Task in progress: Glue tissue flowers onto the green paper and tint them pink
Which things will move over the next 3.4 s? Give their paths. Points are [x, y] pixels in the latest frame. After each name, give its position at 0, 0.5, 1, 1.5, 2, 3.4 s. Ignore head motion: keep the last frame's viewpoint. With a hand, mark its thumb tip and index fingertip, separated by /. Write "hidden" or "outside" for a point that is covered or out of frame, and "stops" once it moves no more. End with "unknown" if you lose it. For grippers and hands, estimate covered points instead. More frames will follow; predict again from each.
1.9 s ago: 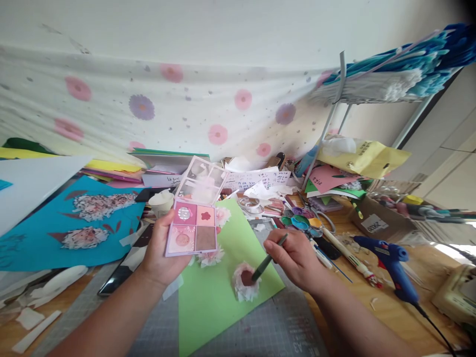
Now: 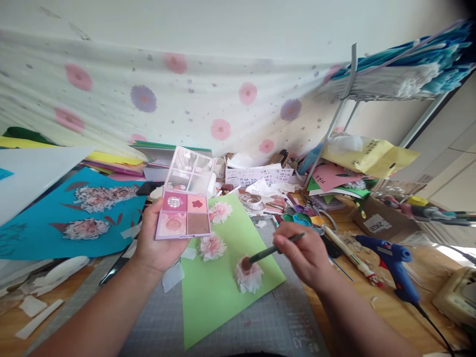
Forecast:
pink blush palette: [185, 214] [185, 212] [181, 214] [181, 214] [181, 214] [227, 234]
green-handled makeup brush: [268, 252] [261, 261] [260, 258] [263, 263] [276, 231] [239, 217]
left hand: [166, 196]/[183, 187] [165, 197]/[184, 186] [164, 197]/[183, 185] [163, 197]/[181, 189] [163, 196]/[181, 185] [212, 215]/[229, 215]
right hand: [276, 239]/[279, 252] [266, 248]/[269, 260] [266, 248]/[269, 261] [271, 245]/[276, 261] [301, 218]/[291, 223] [242, 254]/[236, 235]

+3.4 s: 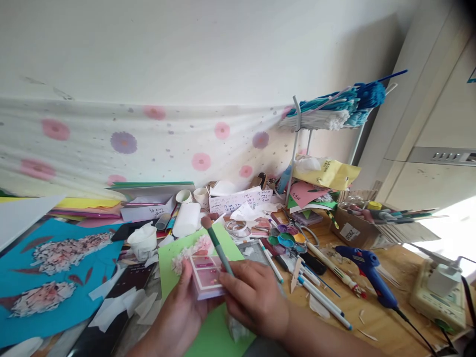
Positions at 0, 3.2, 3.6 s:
pink blush palette: [207, 275] [270, 214] [270, 214]
green paper with tissue flowers: [187, 270] [228, 288] [228, 289]
right hand: [227, 294]/[219, 274] [257, 255]/[255, 246] [257, 250]/[255, 245]

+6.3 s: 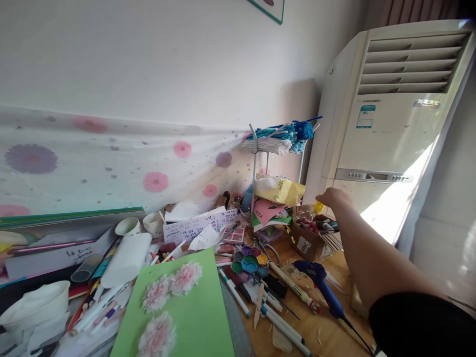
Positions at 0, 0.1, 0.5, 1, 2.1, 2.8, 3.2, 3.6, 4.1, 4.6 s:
yellow paint bottle: [318, 207] [315, 199] [210, 245] [129, 343] outside outside outside outside outside outside
yellow nozzle cap: hidden hidden [190, 257] [152, 308] [165, 339] outside [166, 348] [161, 353] [178, 334] [144, 350]
right hand: [317, 194]/[322, 193] [316, 191]/[322, 191] [232, 234]/[232, 235] [168, 316]/[174, 306] [153, 329]/[168, 334] outside outside/[144, 352] outside [188, 352]/[184, 314] outside/[162, 332]

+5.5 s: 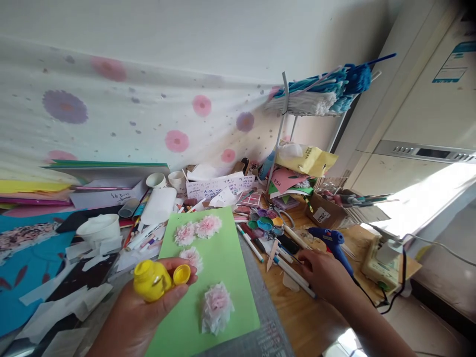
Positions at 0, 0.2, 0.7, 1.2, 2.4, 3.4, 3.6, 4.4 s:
yellow paint bottle: [152, 281] [153, 280] [158, 282] [148, 292] [163, 294] outside outside outside
yellow nozzle cap: [181, 274] [182, 274] [186, 279] [177, 289] [181, 297] [146, 304] [120, 307] [105, 313]
thin blue paintbrush: [295, 258] [312, 249] [302, 263] [312, 240] [198, 252] [151, 265] [117, 263] [171, 239]
left hand: [185, 278]/[179, 267] [185, 279]/[180, 268] [190, 289]/[190, 277] [181, 296]/[179, 281] [179, 315]/[189, 277] outside outside outside
right hand: [306, 263]/[301, 265] [329, 252]/[324, 251] [323, 252]/[321, 250] [303, 241]/[294, 240] [192, 303]/[189, 298] [154, 312]/[143, 303] [129, 315]/[113, 308] [181, 262]/[166, 259]

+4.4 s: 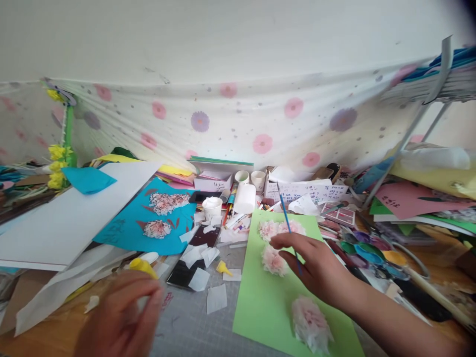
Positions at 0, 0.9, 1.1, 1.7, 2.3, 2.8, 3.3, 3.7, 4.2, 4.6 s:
thin blue paintbrush: [289, 230] [272, 257] [274, 258] [269, 248] [272, 248] [292, 261] [298, 264] stops
white tissue sheet: [304, 205] [304, 205] [304, 205] [311, 196] [319, 178] [289, 228] [316, 226] [299, 234] [332, 233] [321, 234]
left hand: [151, 295]/[143, 290] [280, 251]/[274, 258] [284, 255]/[277, 267] [278, 249]/[277, 264] [277, 251]/[278, 267] [298, 273]/[285, 294] [298, 284]/[282, 303] [300, 278]/[297, 305] [297, 278]/[297, 309] [301, 284]/[284, 305]
right hand: [284, 254]/[273, 246] [328, 248]/[309, 242] [317, 205]/[315, 205] [323, 180]/[321, 183] [318, 176]/[310, 177] [309, 245]/[318, 238] [326, 233]/[324, 218] [321, 240]/[305, 223] [346, 228]/[331, 215] [326, 243]/[315, 219]

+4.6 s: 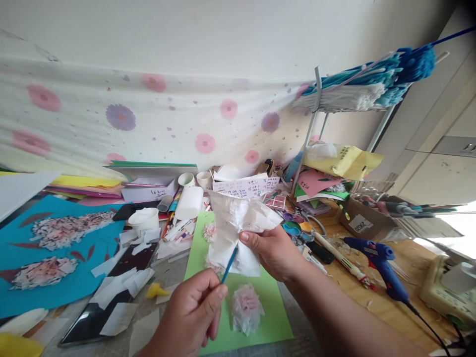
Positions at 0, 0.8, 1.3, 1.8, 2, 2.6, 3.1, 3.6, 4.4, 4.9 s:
thin blue paintbrush: [230, 264] [223, 264] [226, 266] [223, 265] [222, 265] [221, 266] [222, 271] [222, 270] [223, 268] [226, 268]
white tissue sheet: [239, 228] [232, 226] [223, 239] [217, 258] [229, 232] [227, 230] [218, 246] [211, 259] [220, 234] [233, 235]
left hand: [228, 282]/[214, 310] [219, 284]/[203, 309] [224, 277]/[221, 300] [219, 278]/[213, 302] [215, 276]/[214, 301] [217, 278]/[208, 301] [217, 278]/[211, 297] [216, 279]/[212, 287] [223, 278]/[213, 310] [223, 278]/[225, 303]
right hand: [240, 236]/[236, 215] [239, 234]/[236, 231] [239, 240]/[232, 236] [240, 248]/[228, 247] [245, 234]/[238, 230] [233, 245]/[232, 241] [241, 253]/[229, 236] [240, 258]/[229, 247] [233, 255]/[229, 246] [238, 248]/[232, 251]

